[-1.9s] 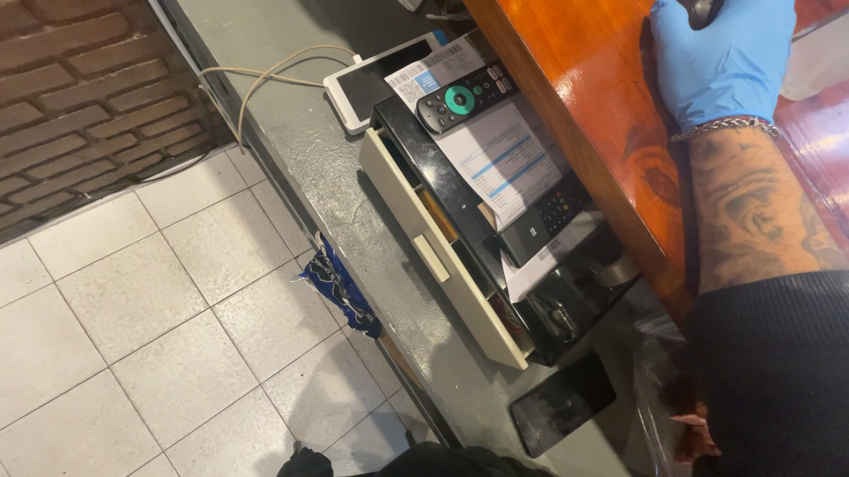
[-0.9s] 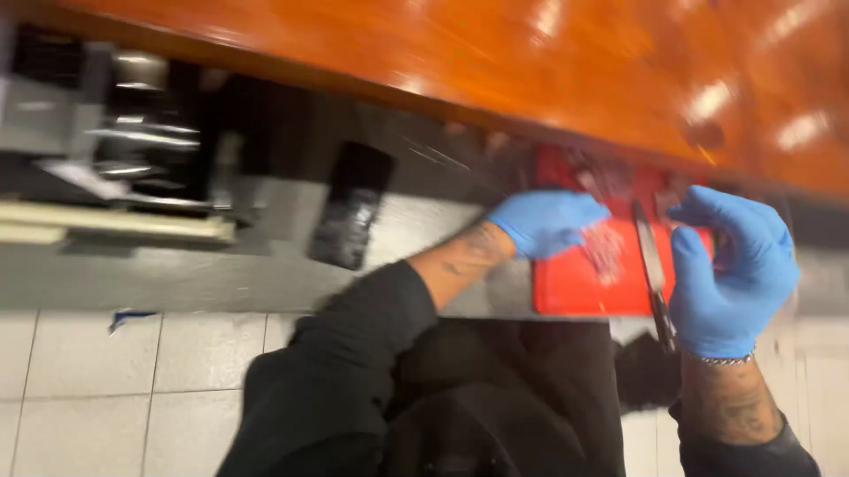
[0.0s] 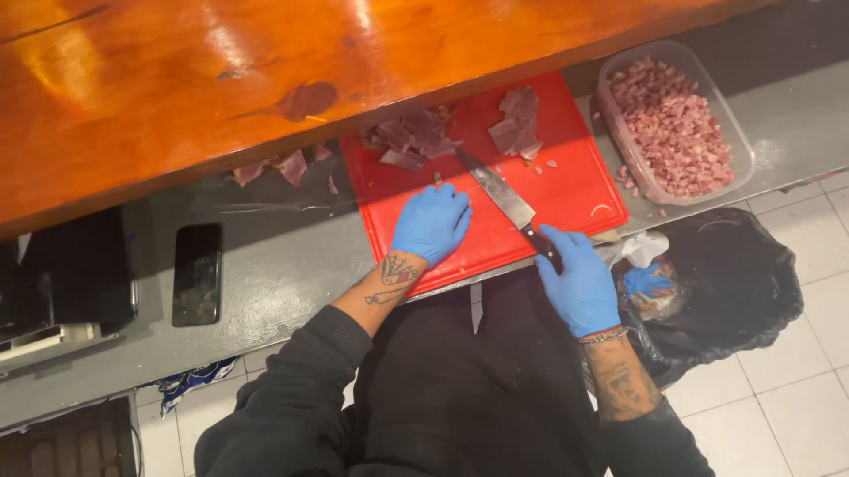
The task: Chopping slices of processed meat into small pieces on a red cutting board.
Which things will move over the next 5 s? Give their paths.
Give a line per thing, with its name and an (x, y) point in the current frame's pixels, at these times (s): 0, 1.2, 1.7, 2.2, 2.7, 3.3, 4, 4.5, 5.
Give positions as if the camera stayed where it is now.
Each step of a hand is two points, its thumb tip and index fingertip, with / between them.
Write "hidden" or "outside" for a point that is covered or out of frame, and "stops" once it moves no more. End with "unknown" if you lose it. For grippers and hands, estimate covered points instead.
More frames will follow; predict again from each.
black-handled kitchen knife: (511, 209) (511, 209) (511, 209) (511, 209) (511, 209) (542, 206) (577, 219) (541, 227) (529, 246)
small bunch of meat scraps: hidden hidden hidden hidden hidden (470, 195) (464, 204) (461, 206) (459, 222)
left hand: (472, 217)/(456, 211) (681, 101)/(668, 102) (665, 115)/(635, 115) (716, 118)/(700, 113) (426, 230)/(392, 199) (446, 182)/(461, 167) (442, 184)/(461, 171) (423, 164)/(451, 161) (427, 190)/(447, 175)
right hand: (539, 265)/(540, 230) (717, 366)/(725, 346) (710, 368)/(716, 348) (719, 362)/(726, 342) (597, 303)/(604, 276) (553, 239)/(548, 205) (595, 266)/(592, 238) (571, 270)/(563, 240) (552, 291)/(547, 255)

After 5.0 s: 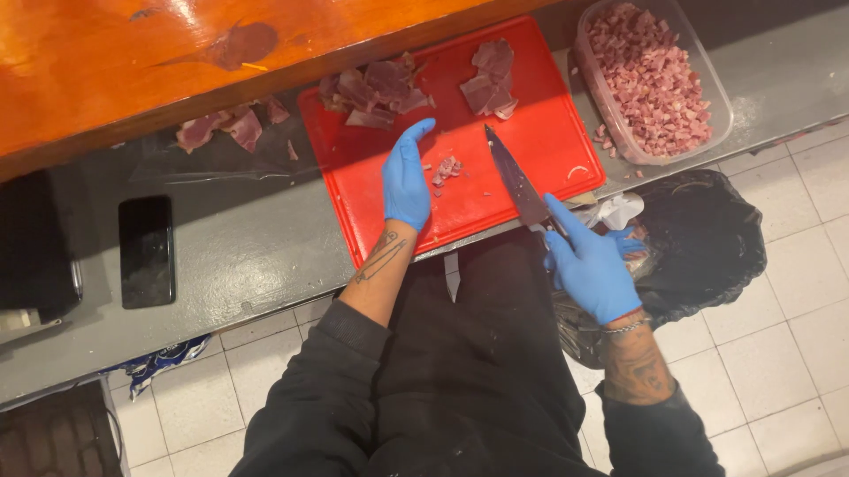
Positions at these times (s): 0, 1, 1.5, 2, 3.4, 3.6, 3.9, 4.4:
black-handled kitchen knife: (524, 193) (597, 145) (695, 167) (703, 202) (704, 153) (722, 157) (760, 156) (744, 164)
small bunch of meat scraps: (446, 172) (585, 113) hidden hidden hidden hidden hidden hidden
white cloth: (610, 212) (610, 212) (610, 212) (562, 223) (564, 223) (575, 224) (574, 216) (574, 216)
left hand: (408, 140)/(430, 121) (540, 79)/(593, 58) (648, 123)/(619, 124) (561, 286)/(558, 288) (540, 267)/(537, 265) (566, 275)/(562, 275) (687, 165)/(671, 166) (384, 90)/(391, 63)
right hand: (546, 242)/(541, 203) (582, 213)/(602, 169) (682, 216)/(689, 174) (693, 213)/(702, 173) (697, 226)/(707, 182) (708, 229)/(727, 185) (738, 240)/(765, 192) (725, 242)/(759, 196)

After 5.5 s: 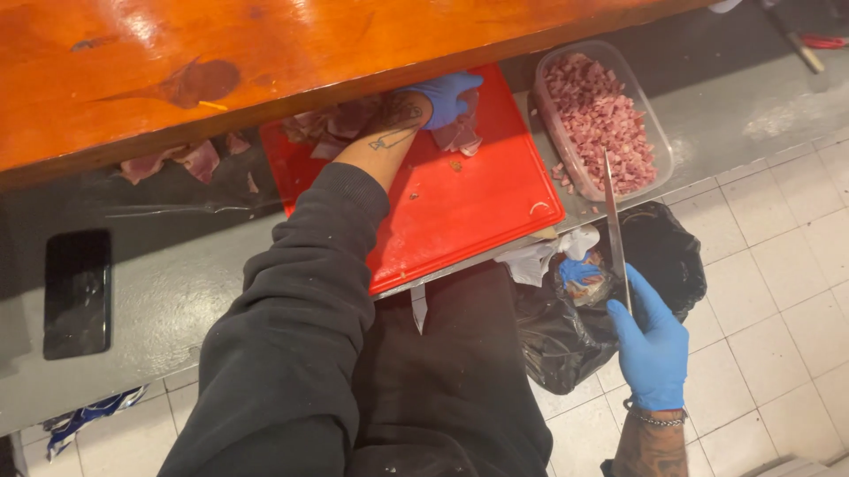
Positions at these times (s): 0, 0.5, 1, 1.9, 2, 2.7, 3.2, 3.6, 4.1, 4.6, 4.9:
black-handled kitchen knife: (616, 236) (521, 230) (402, 227) (388, 218) (380, 222) (377, 221) (376, 225) (373, 220) (367, 213) (450, 214) (421, 221)
pink meat slice: (458, 122) (376, 204) (381, 230) (385, 232) (385, 230) (380, 210) (377, 214) (368, 216) (365, 219) (394, 217) (395, 212)
left hand: (455, 103)/(472, 77) (381, 199)/(364, 184) (391, 244)/(376, 223) (379, 228)/(370, 227) (380, 229)/(371, 226) (375, 231)/(368, 234) (370, 233)/(364, 238) (362, 236)/(353, 242) (360, 244)/(361, 234) (388, 237)/(384, 207) (406, 246)/(373, 187)
right hand: (615, 313)/(628, 270) (535, 293)/(542, 251) (431, 282)/(418, 233) (412, 260)/(401, 217) (413, 269)/(400, 224) (416, 274)/(391, 229) (413, 276)/(388, 229) (407, 271)/(388, 227) (398, 265)/(383, 218) (464, 272)/(464, 219) (438, 283)/(435, 232)

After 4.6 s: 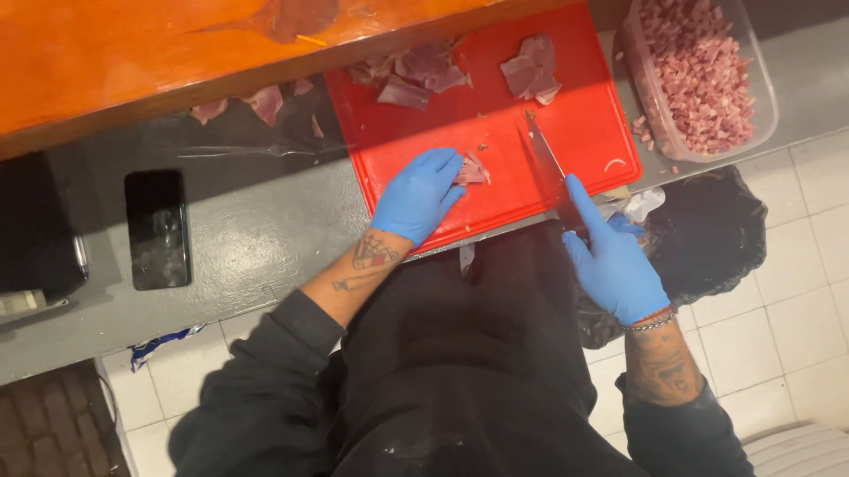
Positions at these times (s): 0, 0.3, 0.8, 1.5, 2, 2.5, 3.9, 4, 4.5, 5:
black-handled kitchen knife: (553, 172) (516, 178) (531, 172) (494, 166) (496, 163) (492, 161) (486, 168) (481, 174) (480, 174) (472, 171)
pink meat slice: (471, 170) (478, 165) (469, 167) (480, 154) (473, 161) (472, 164) (479, 155) (482, 157) (476, 159) (474, 160)
left hand: (462, 191)/(461, 158) (484, 202)/(457, 136) (469, 184)/(483, 134) (479, 174)/(481, 153) (482, 179)/(479, 154) (481, 183)/(477, 147) (469, 171)/(469, 160) (471, 174)/(471, 166) (460, 175)/(460, 161) (460, 178)/(458, 166)
right hand: (563, 236)/(566, 178) (530, 244)/(529, 191) (552, 234)/(546, 175) (518, 235)/(510, 176) (515, 223)/(512, 172) (506, 217)/(506, 166) (502, 232)/(501, 179) (501, 240)/(498, 187) (500, 236)/(498, 180) (491, 229)/(490, 177)

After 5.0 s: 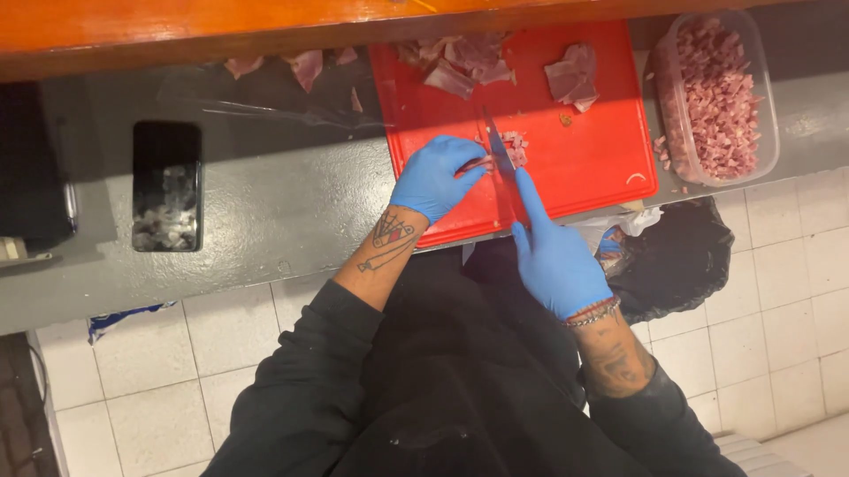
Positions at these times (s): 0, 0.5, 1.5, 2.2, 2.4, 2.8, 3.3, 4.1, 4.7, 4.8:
black-handled kitchen knife: (507, 164) (499, 171) (502, 186) (683, 109) (679, 99) (672, 126) (684, 156) (631, 163) (563, 152) (559, 165)
pink meat slice: (501, 154) (502, 156) (503, 152) (611, 112) (645, 100) (718, 73) hidden hidden hidden hidden
pink meat slice: hidden hidden hidden hidden hidden hidden hidden (505, 76) (490, 161) (487, 162)
left hand: (483, 170)/(483, 157) (474, 176)/(475, 164) (470, 153)/(461, 150) (524, 142)/(502, 140) (491, 98)/(472, 109) (735, 69)/(716, 79) (752, 46)/(750, 30) (512, 82)/(507, 51) (495, 173)/(484, 148) (496, 181)/(481, 146)
right hand: (519, 225)/(522, 173) (511, 231)/(514, 179) (520, 245)/(520, 193) (654, 163)/(686, 119) (653, 150)/(679, 107) (654, 170)/(668, 132) (684, 203)/(683, 163) (642, 214)/(634, 178) (570, 207)/(569, 158) (572, 223)/(568, 174)

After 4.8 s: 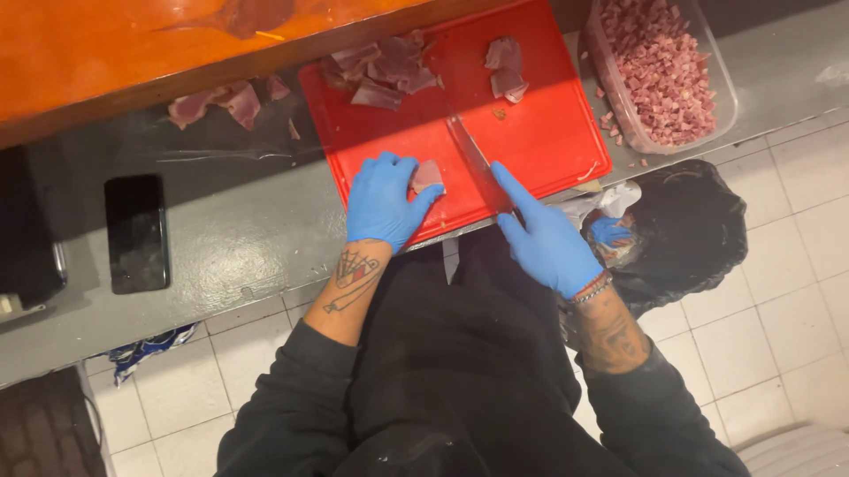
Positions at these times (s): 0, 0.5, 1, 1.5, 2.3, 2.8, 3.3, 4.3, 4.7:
black-handled kitchen knife: (482, 168) (445, 179) (447, 166) (438, 163) (417, 160) (497, 172) (511, 183) (466, 174) (451, 142)
pink meat slice: (426, 178) (444, 181) (443, 183) (444, 181) (437, 186) (436, 176) (451, 182) (451, 175) (450, 171)
left hand: (438, 194)/(418, 164) (439, 183)/(432, 181) (436, 182)/(432, 185) (435, 183)/(432, 187) (432, 200)/(429, 195) (431, 196)/(424, 176) (450, 202)/(456, 156) (460, 192)/(455, 162) (458, 189)/(449, 162)
right hand: (504, 222)/(495, 175) (477, 234)/(462, 186) (471, 218)/(461, 169) (464, 215)/(450, 166) (446, 219)/(432, 172) (514, 234)/(512, 178) (530, 244)/(526, 193) (497, 231)/(485, 182) (473, 199)/(467, 151)

